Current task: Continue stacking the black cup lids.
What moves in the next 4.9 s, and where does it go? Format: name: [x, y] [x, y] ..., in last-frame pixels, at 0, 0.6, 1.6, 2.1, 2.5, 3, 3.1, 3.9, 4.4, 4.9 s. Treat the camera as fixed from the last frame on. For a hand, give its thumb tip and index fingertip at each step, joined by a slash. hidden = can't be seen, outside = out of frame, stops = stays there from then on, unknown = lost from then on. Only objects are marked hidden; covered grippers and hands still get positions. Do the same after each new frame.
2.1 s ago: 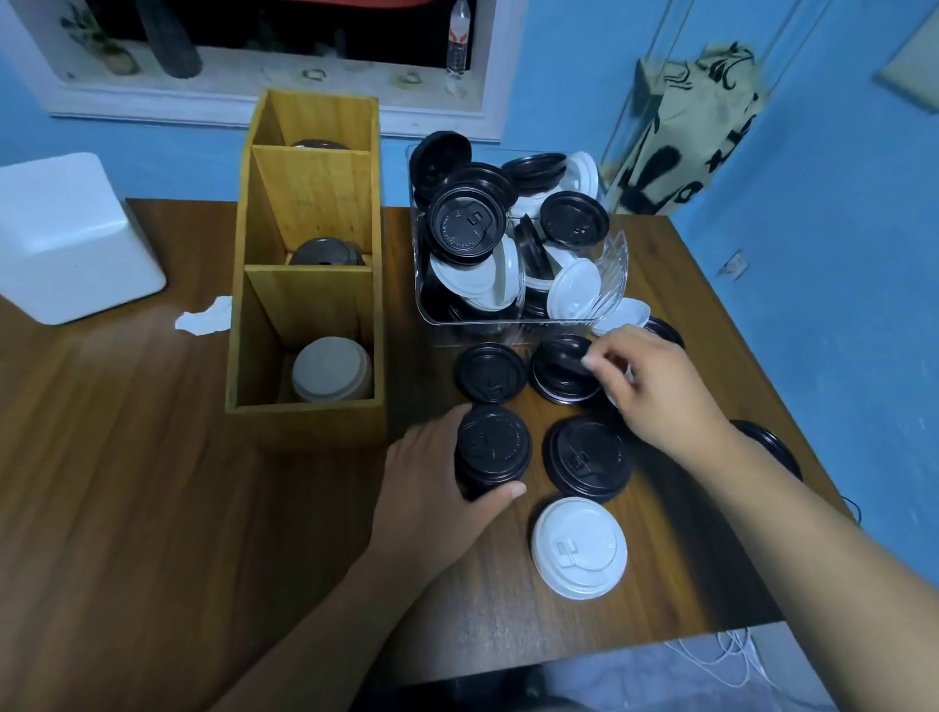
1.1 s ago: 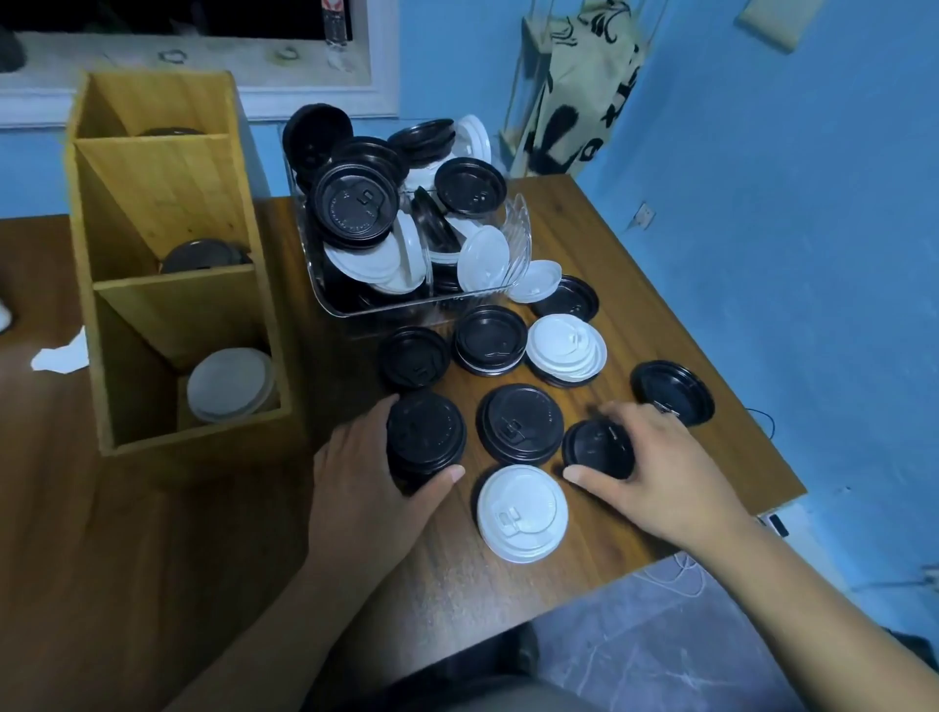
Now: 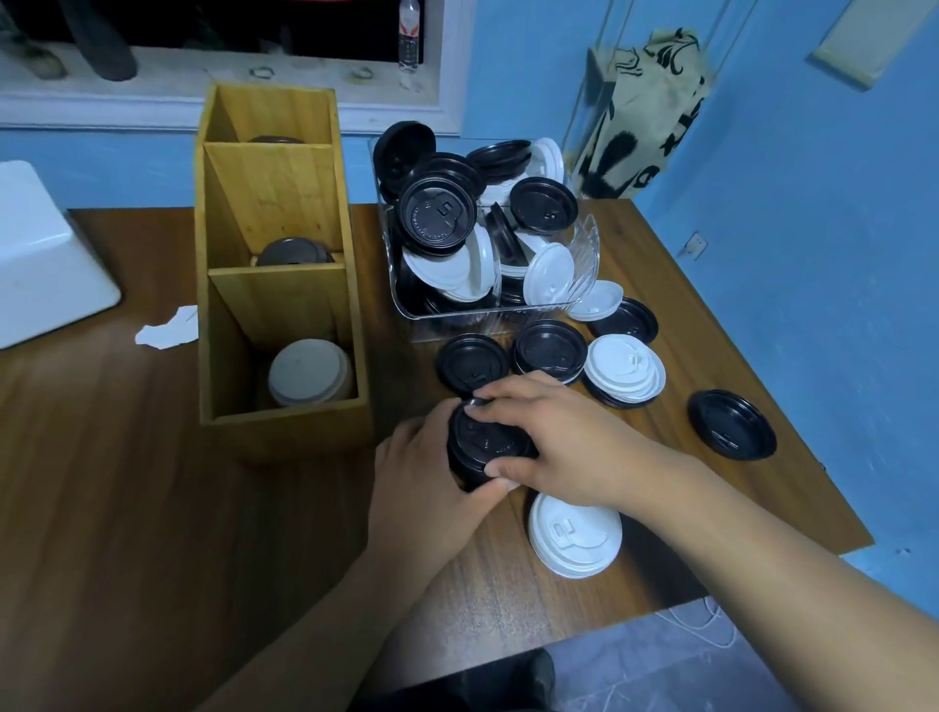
black cup lid: [550, 348] [540, 347] [663, 465] [570, 422] [479, 425] [487, 427] stops
black cup lid: hidden hidden [541, 358] [541, 358] [541, 358] [540, 345] [541, 347] [582, 353] [662, 465] [654, 472]
right hand: [485, 463]/[466, 400] [531, 371]/[541, 375] [650, 490]/[663, 442] [538, 450]/[562, 398] [444, 450]/[473, 395] [516, 375]/[527, 362] [515, 372]/[539, 351] [613, 356]/[604, 372] [720, 476]/[705, 481] [656, 512]/[642, 432]

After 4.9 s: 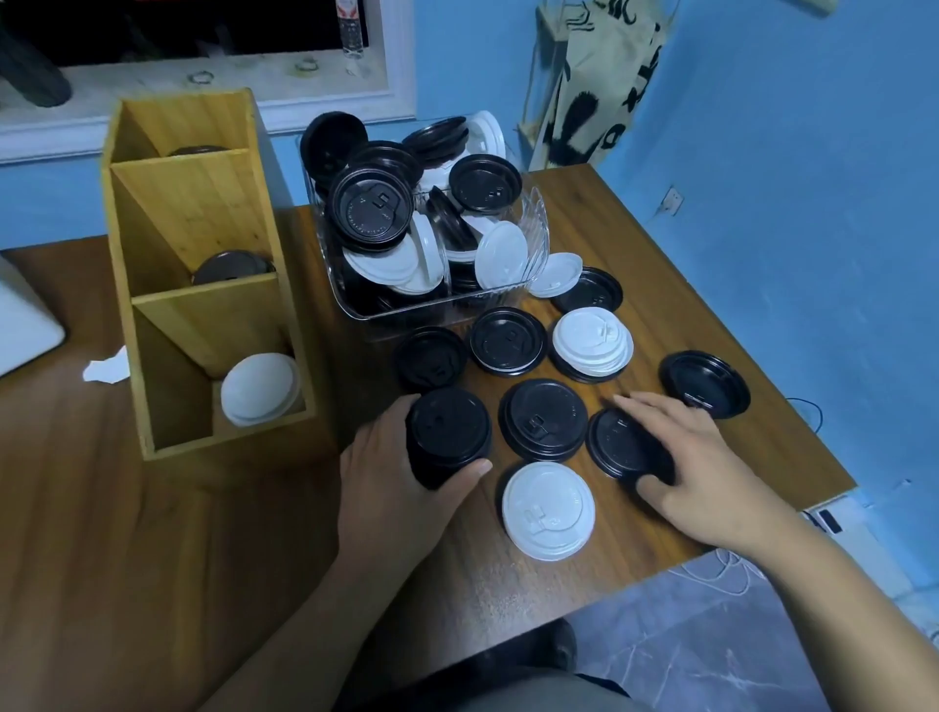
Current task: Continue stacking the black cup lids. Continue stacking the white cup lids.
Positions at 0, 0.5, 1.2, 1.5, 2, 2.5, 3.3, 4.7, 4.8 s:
stack of black cup lids: [448, 436] [447, 434] [449, 442] [446, 443] [433, 432] [391, 463] [398, 450] stops
black cup lid: [627, 443] [627, 436] [452, 421] [448, 424] [433, 418] [388, 450] [394, 439] stops
stack of white cup lids: [547, 509] [547, 509] [547, 509] [547, 509] [547, 509] [483, 465] [496, 470] stops
white cup lid: [590, 336] [590, 336] [590, 336] [590, 336] [590, 336] [590, 336] [613, 377] [614, 507] [587, 476]
left hand: [486, 466]/[423, 399] [487, 466]/[422, 402] [478, 463]/[431, 406] [485, 465]/[420, 391] [478, 460]/[394, 392] [439, 480]/[363, 435] [449, 476]/[354, 411] [458, 469]/[350, 409] [458, 468]/[352, 409]
right hand: [632, 484]/[611, 405] [612, 464]/[625, 397] [443, 466]/[428, 388] [441, 466]/[422, 387] [559, 576]/[542, 471] [479, 514]/[491, 450] [605, 410]/[619, 344] [624, 566]/[602, 479] [589, 530]/[582, 445]

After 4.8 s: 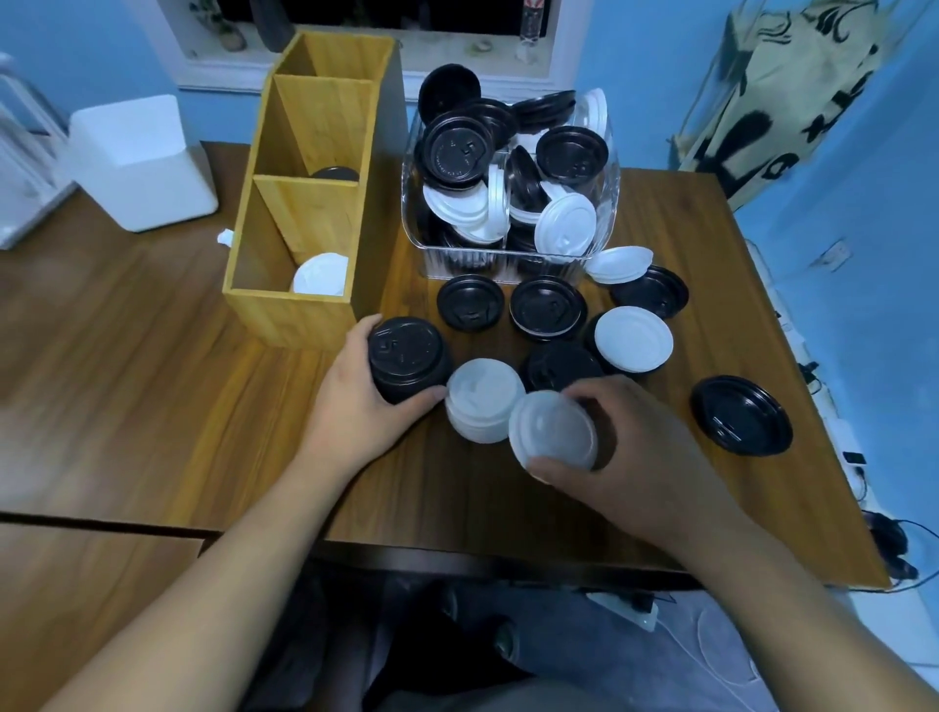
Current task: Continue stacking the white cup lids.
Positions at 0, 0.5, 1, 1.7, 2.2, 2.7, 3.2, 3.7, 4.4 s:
white cup lid: [553, 433] [475, 396] [484, 404] [484, 404] [484, 404] [484, 404] hidden hidden hidden
white cup lid: [634, 339] [634, 339] [623, 340] [655, 349] [627, 454] [552, 427] [470, 399] [478, 407] [488, 405]
right hand: [530, 472]/[558, 402] [441, 411]/[474, 348] [602, 350]/[607, 321] [707, 347]/[687, 356] [644, 474]/[659, 425] [524, 464]/[540, 386] [449, 423]/[474, 365] [461, 448]/[470, 373] [506, 427]/[506, 347]

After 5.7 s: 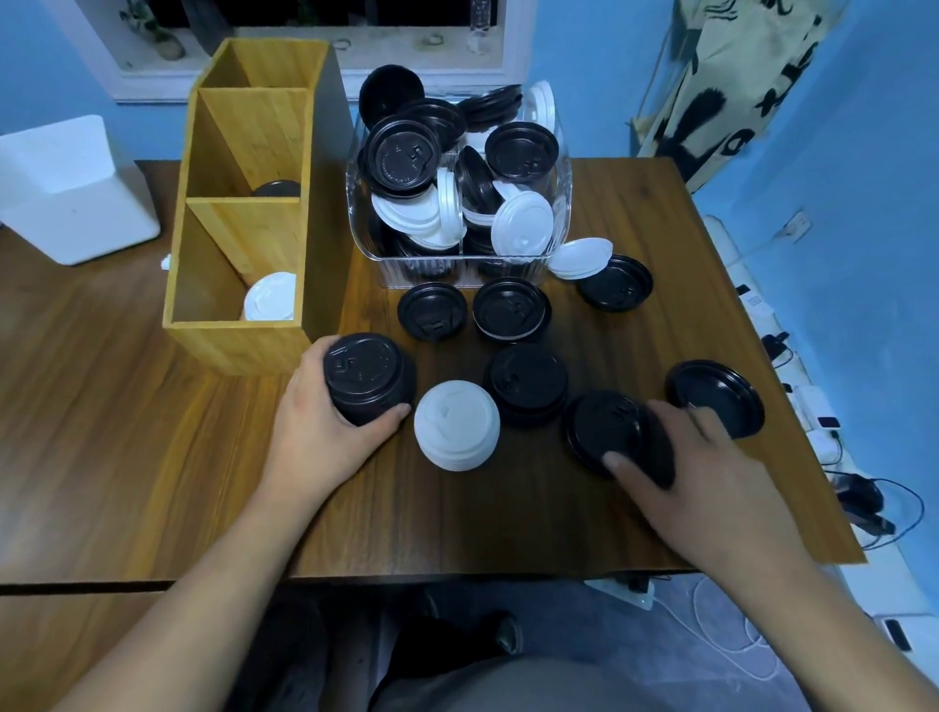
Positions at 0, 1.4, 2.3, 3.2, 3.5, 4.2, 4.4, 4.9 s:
stack of white cup lids: [456, 427] [456, 427] [456, 427] [456, 427] [456, 427] [456, 427] [456, 427] [448, 404]
white cup lid: [582, 338] [582, 338] [582, 338] [582, 338] [597, 458] [455, 416] [444, 421] [446, 396]
large black cup lid: [609, 433] [531, 495] [512, 380] [527, 383] [537, 376] stops
right hand: [611, 456]/[647, 403] [522, 537]/[529, 448] [519, 414]/[492, 351] [547, 397]/[559, 326] [600, 505]/[591, 408] [432, 446]/[441, 376] [418, 450]/[436, 389] [434, 429]/[422, 358]

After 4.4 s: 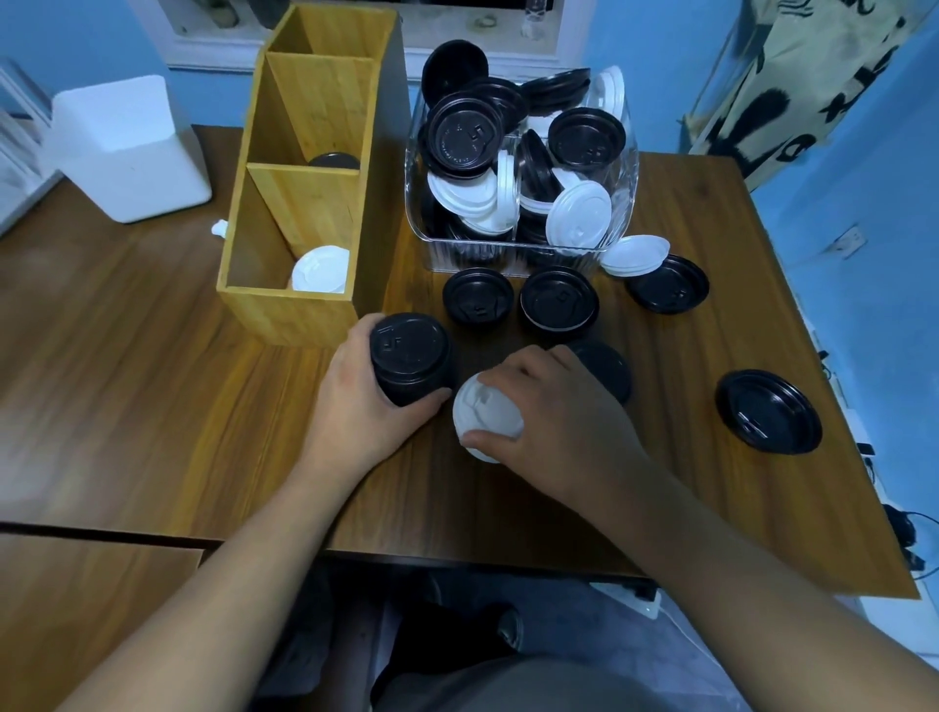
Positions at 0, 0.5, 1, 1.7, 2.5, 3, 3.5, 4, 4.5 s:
stack of white cup lids: [487, 421] [490, 393] stops
white cup lid: [489, 410] [492, 384] stops
large black cup lid: [767, 411] [767, 411] [752, 413] [657, 477] [617, 376] [583, 374] [591, 373] stops
white cup lid: hidden hidden hidden hidden hidden hidden hidden [631, 296] [706, 377]
right hand: [461, 436]/[481, 376] [477, 416]/[470, 343] [720, 442]/[721, 418] [665, 447]/[676, 413] [586, 411]/[601, 335] [566, 408]/[581, 350] [547, 326]/[556, 302] [681, 281]/[659, 290] [704, 378]/[732, 353]

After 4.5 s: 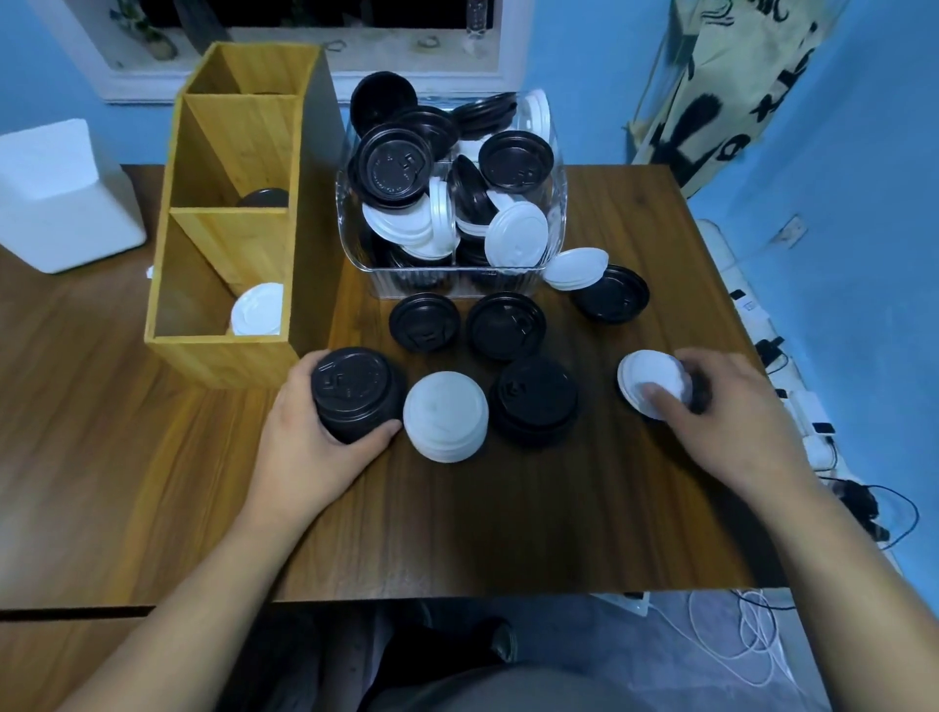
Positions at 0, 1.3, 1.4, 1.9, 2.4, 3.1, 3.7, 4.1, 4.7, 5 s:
white cup lid: [653, 383] [581, 478] [579, 464] [482, 517] [474, 488] [446, 409] stops
right hand: [647, 387]/[674, 359] [566, 524]/[583, 434] [570, 514]/[585, 422] [487, 550]/[478, 452] [474, 535]/[466, 443] [440, 441]/[410, 386] [536, 528]/[558, 443] [543, 528]/[554, 440] [526, 526]/[543, 442] [533, 544]/[520, 458]

